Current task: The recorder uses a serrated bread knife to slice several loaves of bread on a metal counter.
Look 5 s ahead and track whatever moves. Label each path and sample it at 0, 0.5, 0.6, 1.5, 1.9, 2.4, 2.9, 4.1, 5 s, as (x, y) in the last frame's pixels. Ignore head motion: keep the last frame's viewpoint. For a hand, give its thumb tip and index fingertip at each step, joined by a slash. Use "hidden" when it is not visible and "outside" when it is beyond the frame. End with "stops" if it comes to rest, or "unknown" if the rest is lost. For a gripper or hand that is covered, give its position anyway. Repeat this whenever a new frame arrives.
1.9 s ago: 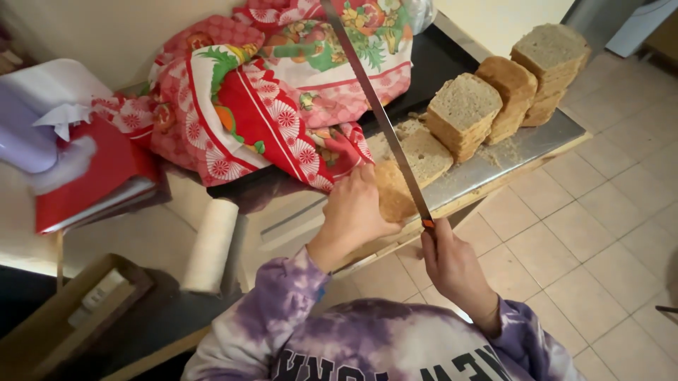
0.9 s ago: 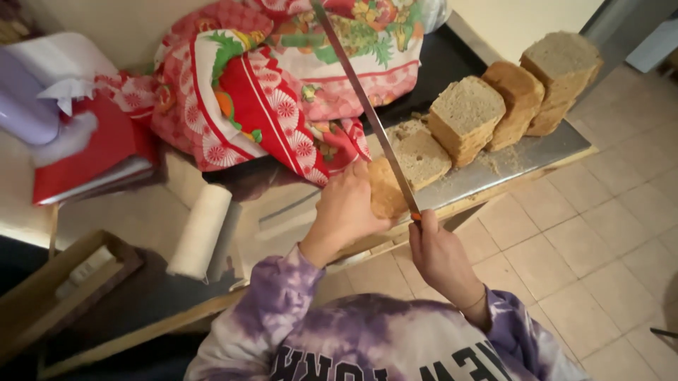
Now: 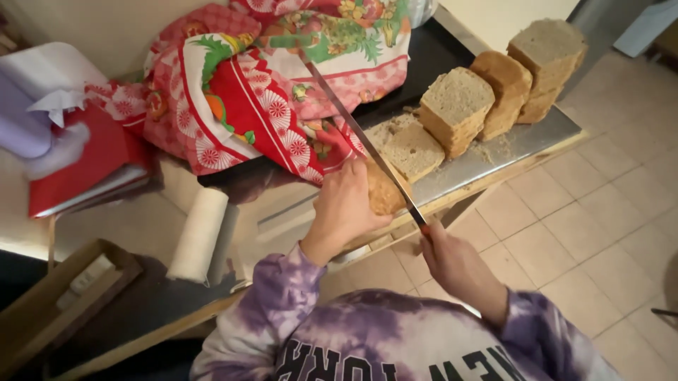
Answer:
serrated bread knife with orange handle: (366, 143) (368, 158) (364, 160) (368, 160) (391, 189) (414, 214) (423, 228) (421, 227) (437, 228)
golden bread loaf: (375, 196) (376, 195) (374, 196) (374, 194) (376, 194) (366, 207) (366, 210) (363, 211) (356, 206)
bread slice: hidden hidden hidden (395, 172) (395, 172) (403, 183) (404, 188) (405, 186) (398, 186)
left hand: (388, 219)/(360, 172) (389, 218)/(359, 168) (389, 218)/(359, 167) (390, 215)/(361, 166) (392, 217)/(362, 163) (414, 202)/(400, 182) (413, 207)/(400, 183) (407, 206)/(402, 185) (398, 180)/(395, 175)
right hand: (423, 242)/(428, 231) (427, 247)/(432, 233) (425, 246)/(428, 231) (425, 249)/(429, 227) (440, 266)/(449, 259) (460, 286)/(466, 272) (472, 297)/(479, 285) (469, 288)/(474, 275) (485, 282)/(492, 274)

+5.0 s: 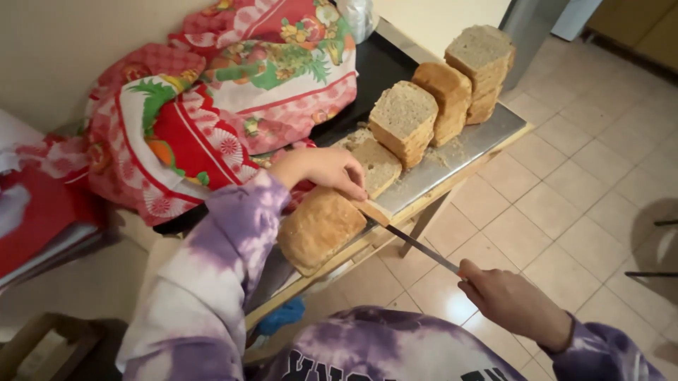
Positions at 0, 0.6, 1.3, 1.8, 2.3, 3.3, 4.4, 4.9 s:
serrated bread knife with orange handle: (408, 240) (442, 232) (499, 241) (373, 169) (304, 151) (315, 177) (370, 232) (375, 244)
golden bread loaf: (320, 230) (320, 230) (320, 230) (320, 230) (334, 221) (335, 223) (331, 221) (326, 237)
bread slice: (363, 204) (366, 170) (376, 165) stops
left hand: (362, 198)/(359, 193) (355, 158)/(371, 145) (376, 171)/(361, 135) (314, 202)/(305, 165) (353, 238)/(313, 198) (352, 244)/(313, 204) (350, 230)/(313, 201) (358, 231)/(333, 163)
right hand: (461, 288)/(466, 279) (514, 286)/(524, 277) (579, 332)/(582, 326) (428, 270)/(425, 258) (374, 247)/(381, 230) (386, 256)/(388, 246) (428, 296)/(434, 285) (414, 295)/(421, 283)

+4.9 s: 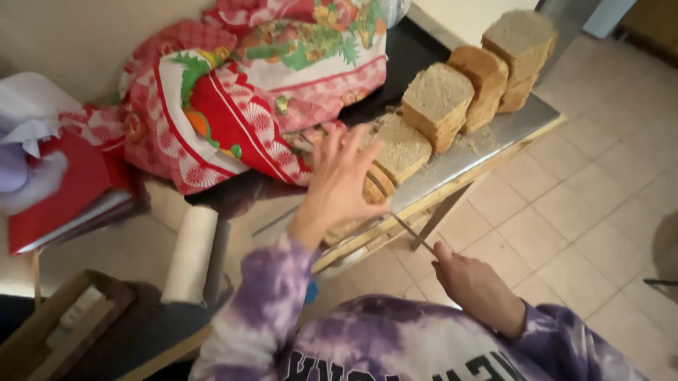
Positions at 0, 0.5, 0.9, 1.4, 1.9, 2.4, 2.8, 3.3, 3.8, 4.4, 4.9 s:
serrated bread knife with orange handle: (398, 219) (402, 214) (407, 218) (416, 217) (475, 254) (509, 266) (490, 188) (333, 131) (327, 125) (355, 163) (362, 173)
golden bread loaf: (354, 206) (352, 208) (351, 205) (351, 204) (352, 196) (352, 196) (352, 196) (357, 194) stops
bread slice: (381, 178) (388, 182) (387, 179) (387, 177) (392, 161) (397, 139) (403, 136) stops
left hand: (386, 203)/(366, 132) (385, 205)/(379, 183) (386, 203)/(379, 184) (385, 205)/(382, 179) (371, 161)/(384, 145) (394, 125)/(405, 111) (391, 102)/(381, 85) (375, 216)/(330, 172) (372, 211)/(335, 176) (368, 214)/(335, 182) (373, 214)/(335, 170)
right hand: (435, 270)/(443, 259) (455, 274)/(456, 257) (467, 282)/(469, 270) (481, 285)/(485, 273) (560, 326)/(563, 321) (598, 352)/(603, 347) (537, 285)/(533, 284) (407, 222)/(415, 214) (397, 213)/(409, 207) (421, 238)/(426, 229) (426, 243)/(429, 231)

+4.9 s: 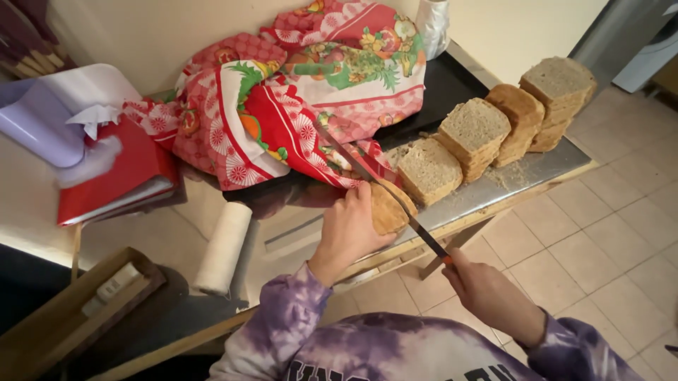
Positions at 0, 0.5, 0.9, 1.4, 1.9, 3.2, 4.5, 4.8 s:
serrated bread knife with orange handle: (388, 194) (404, 218) (410, 227) (425, 242) (421, 241) (471, 269) (386, 161) (365, 151)
golden bread loaf: (382, 212) (382, 211) (382, 208) (381, 225) (380, 226) (366, 217) (383, 210) (377, 212)
bread slice: (399, 195) (399, 195) (399, 195) (414, 204) (413, 204) (414, 198) (429, 163) (429, 163)
left hand: (394, 234)/(363, 187) (394, 230)/(364, 186) (396, 233)/(365, 175) (421, 225)/(411, 193) (416, 220)/(410, 196) (403, 193)/(409, 183) (401, 239)/(359, 195) (387, 241)/(359, 201)
right hand: (442, 270)/(446, 259) (454, 286)/(460, 278) (462, 298)/(470, 288) (476, 308)/(482, 296) (469, 304)/(474, 293) (530, 334)/(537, 322) (439, 259)/(442, 250) (416, 252)/(424, 245)

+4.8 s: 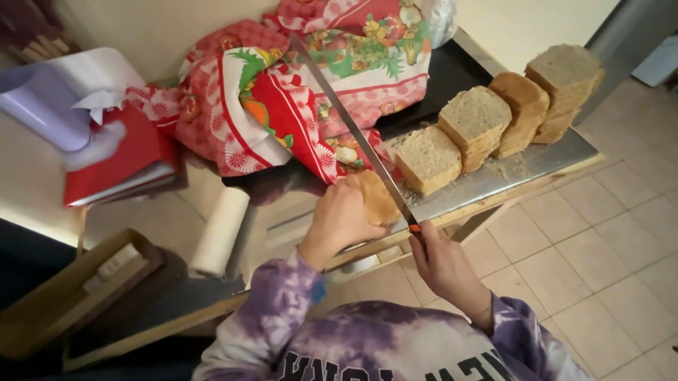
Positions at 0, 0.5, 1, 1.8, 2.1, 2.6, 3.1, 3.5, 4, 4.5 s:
serrated bread knife with orange handle: (360, 140) (354, 136) (357, 148) (378, 185) (387, 198) (399, 213) (413, 240) (414, 243) (419, 241) (406, 231)
golden bread loaf: (373, 201) (373, 200) (375, 200) (379, 204) (380, 205) (380, 202) (377, 213) (373, 214) (368, 209) (361, 212)
bread slice: hidden hidden hidden hidden (398, 189) (398, 189) (406, 199) (408, 201) (402, 192) (393, 191)
left hand: (382, 229)/(355, 189) (388, 222)/(363, 187) (386, 226)/(358, 190) (387, 227)/(357, 187) (389, 226)/(358, 190) (392, 225)/(360, 190) (409, 221)/(393, 161) (402, 222)/(399, 176) (399, 215)/(392, 172) (392, 212)/(385, 172)
right hand: (411, 240)/(419, 233) (403, 227)/(414, 225) (413, 240)/(420, 234) (430, 261)/(434, 247) (427, 263)/(433, 249) (446, 284)/(447, 267) (431, 278)/(436, 265) (447, 292)/(453, 279) (466, 303)/(472, 292) (449, 284)/(451, 270)

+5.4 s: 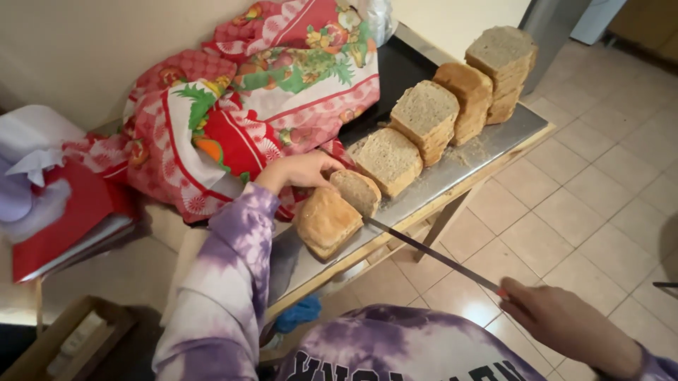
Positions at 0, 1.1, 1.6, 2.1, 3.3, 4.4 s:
serrated bread knife with orange handle: (434, 255) (488, 237) (497, 226) hidden (298, 155) (342, 201)
golden bread loaf: (327, 222) (327, 222) (327, 222) (327, 222) (341, 218) (350, 222)
red fruit-patterned cloth: (251, 120) (250, 116) (247, 107) (233, 91) (230, 117) (230, 117)
bread slice: (357, 192) (387, 154) stops
left hand: (339, 192)/(349, 183) (294, 196)/(322, 180) (259, 108)/(263, 98) (134, 54)/(134, 54) (358, 239)/(323, 210) (360, 241)/(331, 213)
right hand: (503, 305)/(506, 296) (568, 322)/(576, 305) (586, 289)/(589, 279) unknown

